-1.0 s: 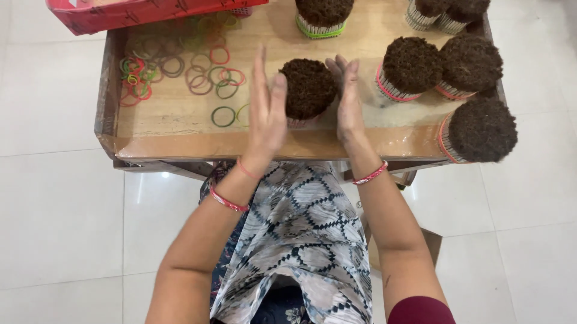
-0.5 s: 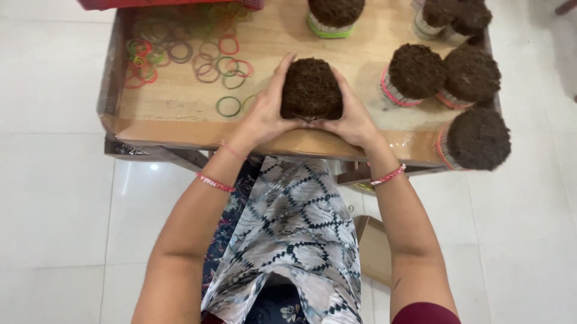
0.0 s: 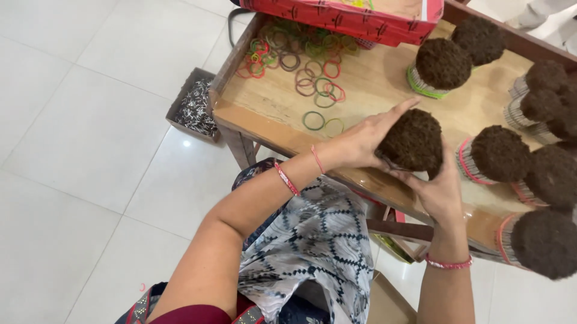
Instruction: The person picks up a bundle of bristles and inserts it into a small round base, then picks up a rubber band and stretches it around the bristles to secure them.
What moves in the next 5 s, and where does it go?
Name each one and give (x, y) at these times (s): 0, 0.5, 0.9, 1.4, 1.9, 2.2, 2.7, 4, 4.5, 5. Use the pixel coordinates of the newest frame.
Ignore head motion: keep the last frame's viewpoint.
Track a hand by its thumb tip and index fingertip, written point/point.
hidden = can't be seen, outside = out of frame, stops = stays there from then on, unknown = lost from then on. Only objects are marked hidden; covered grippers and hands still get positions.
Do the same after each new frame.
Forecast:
bundle of brown-tipped bristles: (412, 142) (404, 144) (404, 144) (404, 144) (404, 144) (398, 142) (404, 152) (408, 143) stops
red rubber band: hidden hidden hidden (364, 176) (437, 127) (382, 168) hidden hidden hidden hidden
yellow rubber band: hidden hidden hidden hidden hidden hidden hidden (390, 189) (386, 173) hidden
left hand: (390, 170)/(411, 96) (280, 88)/(281, 75) (285, 79)/(288, 61) (340, 161)/(346, 145) (359, 124)/(403, 103) (368, 120)/(395, 108) (352, 73)/(361, 66) (349, 177)/(379, 177) (368, 115)/(392, 104) (362, 128)/(377, 112)
right hand: (392, 173)/(424, 131) (424, 171)/(463, 148) (426, 172)/(452, 160) (396, 182)/(394, 169) (418, 194)/(460, 145) (409, 185)/(429, 135) (401, 186)/(430, 155) (412, 223)/(413, 209) (410, 182)/(435, 133) (402, 184)/(440, 145)

